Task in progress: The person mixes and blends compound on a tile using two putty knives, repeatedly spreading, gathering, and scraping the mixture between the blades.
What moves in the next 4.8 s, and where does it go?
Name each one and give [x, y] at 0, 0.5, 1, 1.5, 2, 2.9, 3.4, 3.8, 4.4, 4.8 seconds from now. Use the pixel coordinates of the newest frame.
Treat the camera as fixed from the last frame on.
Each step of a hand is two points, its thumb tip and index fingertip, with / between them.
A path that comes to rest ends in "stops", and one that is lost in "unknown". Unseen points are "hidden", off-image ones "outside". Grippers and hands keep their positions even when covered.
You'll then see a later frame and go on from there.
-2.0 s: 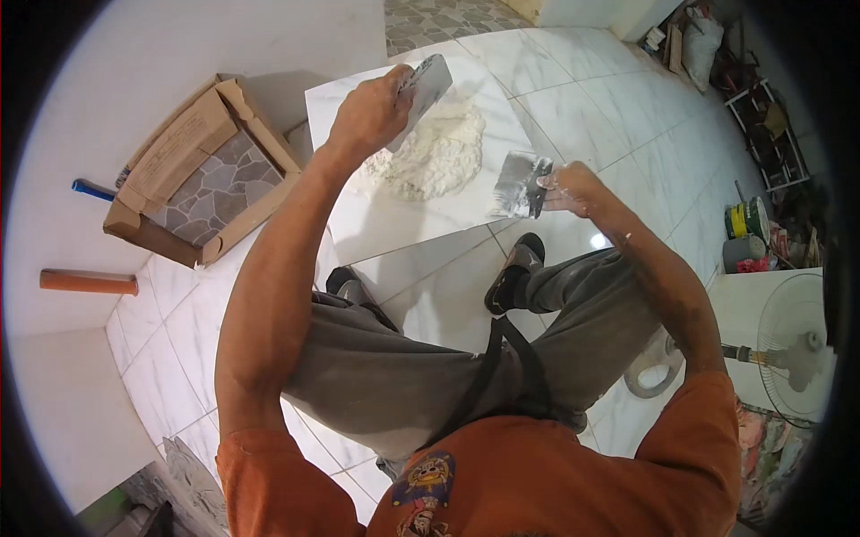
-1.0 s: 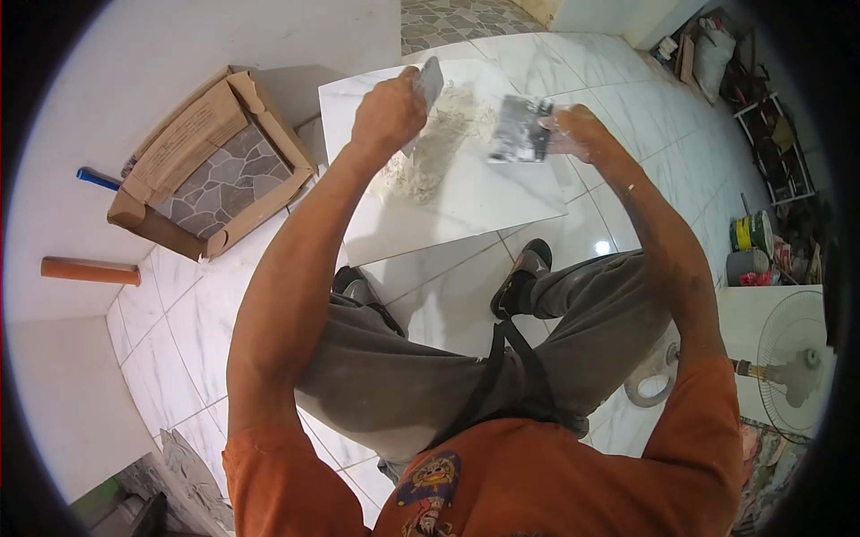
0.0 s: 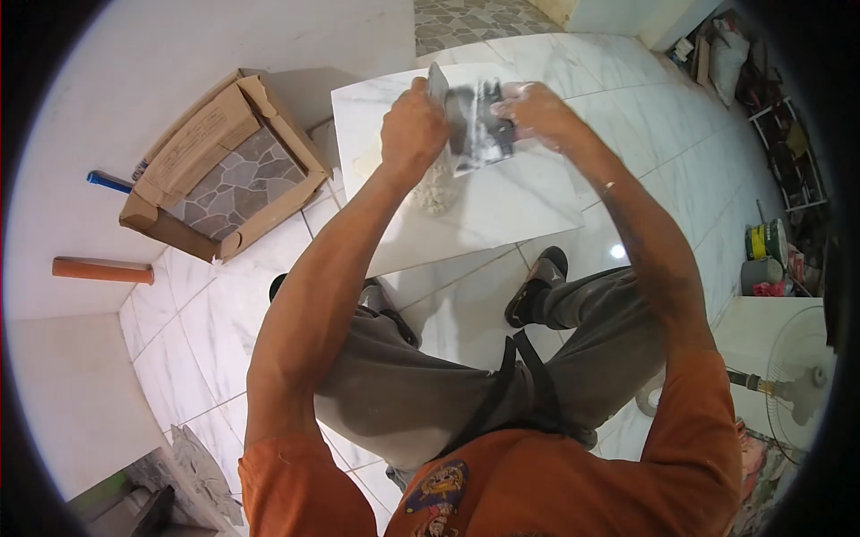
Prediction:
light gray putty knife: [438, 91] [398, 102] [430, 92] [410, 98] [368, 103] [437, 93] [420, 99] [428, 115] [442, 115] [407, 98]
dark smeared putty knife: [480, 126] [511, 98] [474, 119] [498, 87] [455, 89] [475, 124] [499, 231] [452, 191] [479, 137] [497, 144]
mound of white putty compound: [433, 185] [431, 151] [435, 175] [431, 152] [431, 152] [442, 191] [425, 177] [424, 173] [410, 179] [423, 154]
left hand: [435, 102]/[423, 92] [383, 88]/[367, 81] [421, 94]/[405, 91] [402, 101]/[387, 96] [350, 93]/[336, 90] [438, 109]/[422, 102] [408, 97]/[398, 74] [413, 114]/[413, 95] [426, 119]/[424, 101] [393, 97]/[385, 83]
right hand: [495, 109]/[491, 103] [515, 84]/[523, 85] [462, 98]/[461, 94] [507, 67]/[506, 65] [451, 73]/[454, 65] [473, 108]/[468, 102] [520, 227]/[516, 223] [468, 186]/[468, 176] [505, 127]/[501, 125] [514, 129]/[513, 130]

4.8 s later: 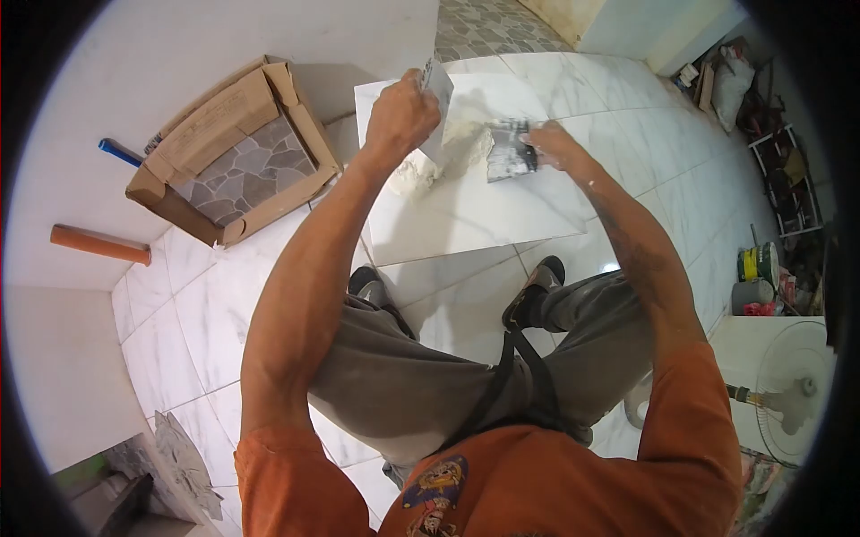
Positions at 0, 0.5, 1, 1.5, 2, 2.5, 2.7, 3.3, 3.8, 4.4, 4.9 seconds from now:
light gray putty knife: [437, 97] [462, 95] [428, 101] [462, 110] [400, 96] [371, 73] [369, 71] [382, 86] [420, 104] [509, 101] [497, 108]
dark smeared putty knife: [509, 150] [488, 131] [533, 145] [486, 136] [495, 66] [429, 87] [419, 103] [461, 137] [482, 166] [519, 137] [553, 111]
mound of white putty compound: [443, 154] [443, 154] [443, 154] [443, 154] [443, 154] [443, 154] [443, 154] [451, 159] [454, 156] [498, 169] [476, 158]
left hand: [425, 94]/[417, 81] [463, 106]/[447, 99] [415, 90]/[402, 80] [459, 117]/[448, 105] [387, 81]/[382, 80] [341, 62]/[350, 60] [335, 58]/[346, 56] [361, 73]/[364, 67] [407, 84]/[400, 84] [504, 108]/[490, 98] [483, 114]/[476, 99]
right hand: [526, 138]/[525, 139] [494, 112]/[491, 112] [545, 133]/[545, 132] [490, 120]/[487, 121] [515, 49]/[494, 38] [409, 70]/[401, 65] [373, 85]/[362, 85] [498, 131]/[470, 131] [523, 166]/[509, 157] [529, 127]/[531, 139] [573, 104]/[574, 106]

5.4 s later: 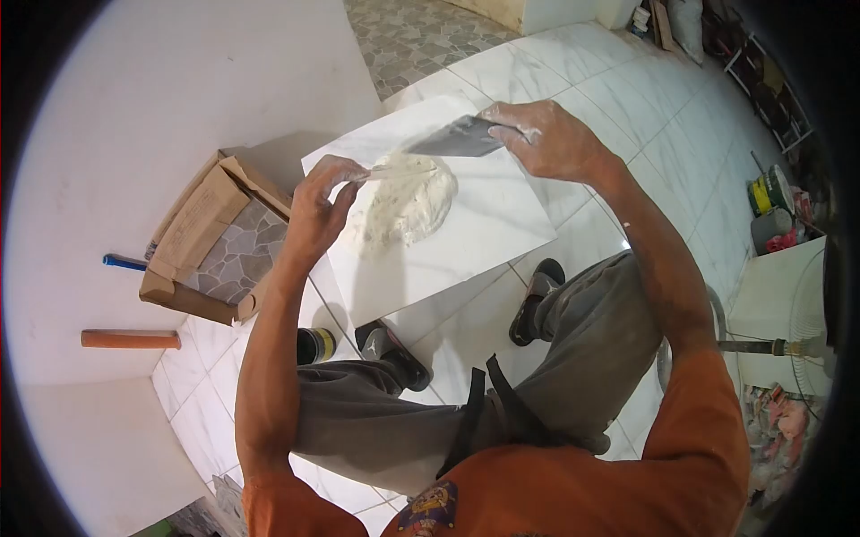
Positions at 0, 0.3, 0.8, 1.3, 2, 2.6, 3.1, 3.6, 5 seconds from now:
light gray putty knife: [392, 172] [382, 178] [403, 193] [356, 167] [376, 171] [345, 158] [268, 162] [252, 176] [376, 195]
dark smeared putty knife: [456, 138] [442, 166] [417, 162] [421, 154] [425, 146] [470, 145] [333, 281] [345, 239] [441, 157]
mound of white putty compound: [410, 201] [410, 201] [410, 201] [410, 201] [410, 201] [410, 201] [410, 201] [399, 200] [388, 229]
left hand: [355, 187]/[359, 173] [351, 196]/[360, 182] [364, 206]/[372, 191] [339, 171]/[329, 156] [359, 177]/[359, 164] [320, 166]/[314, 159] [250, 165]/[248, 161] [232, 180]/[234, 177] [347, 186]/[358, 186]
right hand: [504, 133]/[485, 114] [496, 155]/[471, 144] [454, 148]/[432, 145] [456, 148]/[438, 146] [464, 142]/[450, 134] [484, 129]/[488, 119] [366, 304]/[351, 288] [316, 265]/[316, 253] [448, 151]/[450, 157]

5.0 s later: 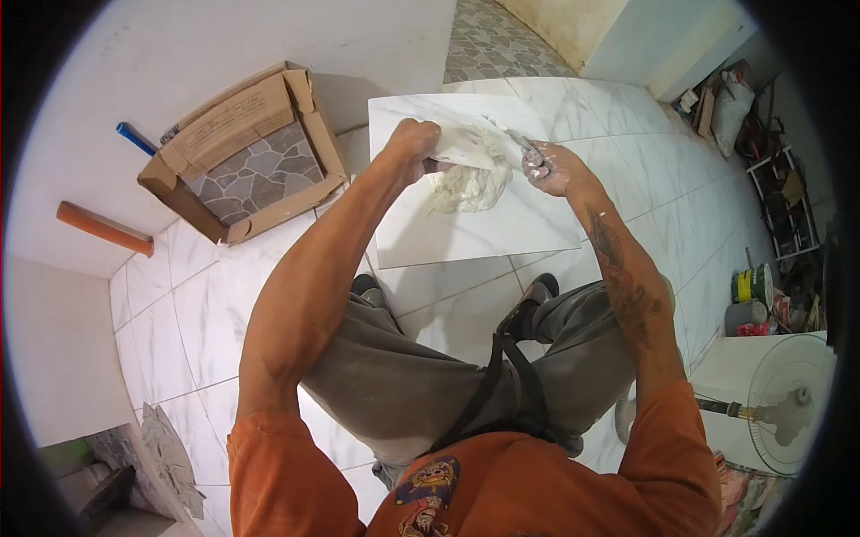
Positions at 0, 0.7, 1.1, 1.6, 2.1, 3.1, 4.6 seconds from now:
light gray putty knife: [464, 146] [465, 138] [440, 122] [446, 138] [427, 127] [448, 118] [482, 136]
dark smeared putty knife: [517, 142] [520, 160] [521, 146] [493, 133] [509, 138] [505, 137] [515, 134]
left hand: [444, 127]/[448, 133] [446, 125]/[449, 130] [429, 109]/[423, 114] [437, 119]/[432, 124] [416, 101]/[405, 95] [439, 102]/[432, 83] [451, 128]/[461, 121]
right hand: [525, 140]/[526, 145] [523, 155]/[516, 162] [541, 149]/[549, 142] [522, 155]/[516, 148] [532, 159]/[529, 152] [526, 152]/[527, 148] [538, 140]/[539, 132]

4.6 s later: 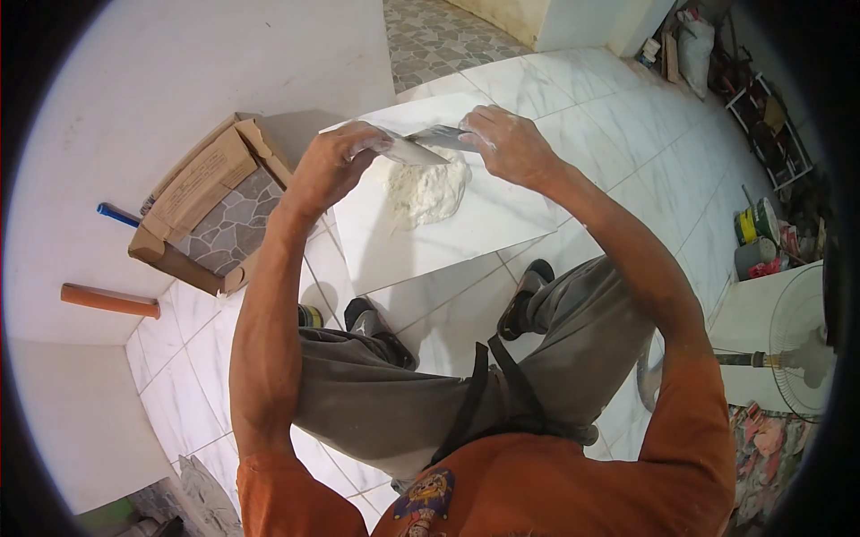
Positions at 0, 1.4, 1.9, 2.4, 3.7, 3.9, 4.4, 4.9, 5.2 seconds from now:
light gray putty knife: [408, 150] [312, 129] [309, 128] [302, 132] [304, 136] [317, 136] [345, 143] [380, 134] [439, 117]
dark smeared putty knife: [445, 138] [393, 232] [376, 189] [436, 153] [456, 146] [468, 147] [463, 156] [472, 131] [472, 134]
mound of white putty compound: [430, 188] [430, 188] [413, 173] [419, 184] [428, 183] [434, 182] [435, 182] [450, 167] [481, 178]
left hand: [375, 152]/[384, 142] [298, 123]/[286, 119] [292, 121]/[276, 117] [281, 129]/[269, 128] [287, 129]/[274, 125] [302, 130]/[289, 125] [328, 127]/[316, 120] [359, 116]/[341, 111] [433, 115]/[407, 98]
right hand: [470, 137]/[469, 128] [415, 254]/[404, 240] [387, 208]/[383, 196] [435, 140]/[448, 125] [455, 129]/[472, 116] [474, 119]/[484, 115] [485, 150]/[477, 140] [483, 125]/[493, 130] [477, 125]/[480, 134]

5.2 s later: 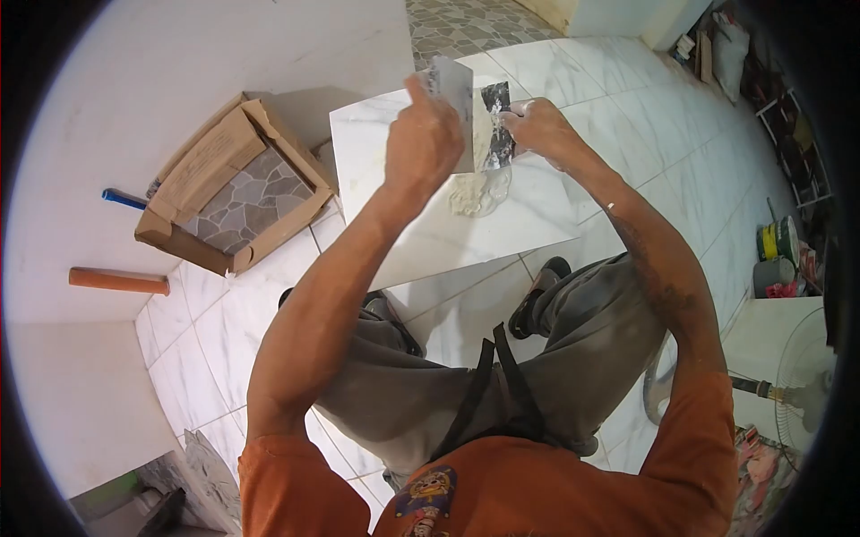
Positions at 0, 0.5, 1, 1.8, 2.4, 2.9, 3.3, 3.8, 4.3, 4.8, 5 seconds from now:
light gray putty knife: [454, 107] [495, 88] [494, 90] [494, 91] [479, 86] [476, 84] [461, 90] [484, 98] [466, 94] [467, 122] [459, 147]
dark smeared putty knife: [493, 126] [510, 112] [512, 110] [508, 107] [500, 118] [497, 122] [496, 141] [519, 103] [501, 109] [541, 116] [533, 119]
left hand: [447, 105]/[418, 85] [502, 114]/[476, 92] [504, 117]/[477, 94] [509, 122]/[483, 99] [489, 115]/[461, 89] [486, 124]/[464, 90] [465, 114]/[443, 90] [485, 122]/[460, 95] [473, 123]/[453, 92] [441, 131]/[435, 118] [430, 148]/[435, 139]
right hand: [499, 117]/[502, 126] [508, 114]/[519, 129] [511, 113]/[517, 124] [508, 118]/[510, 133] [502, 125]/[506, 131] [504, 134]/[504, 133] [510, 139]/[515, 138] [524, 102]/[530, 118] [508, 117]/[517, 131] [559, 111]/[561, 107] [564, 131]/[559, 114]

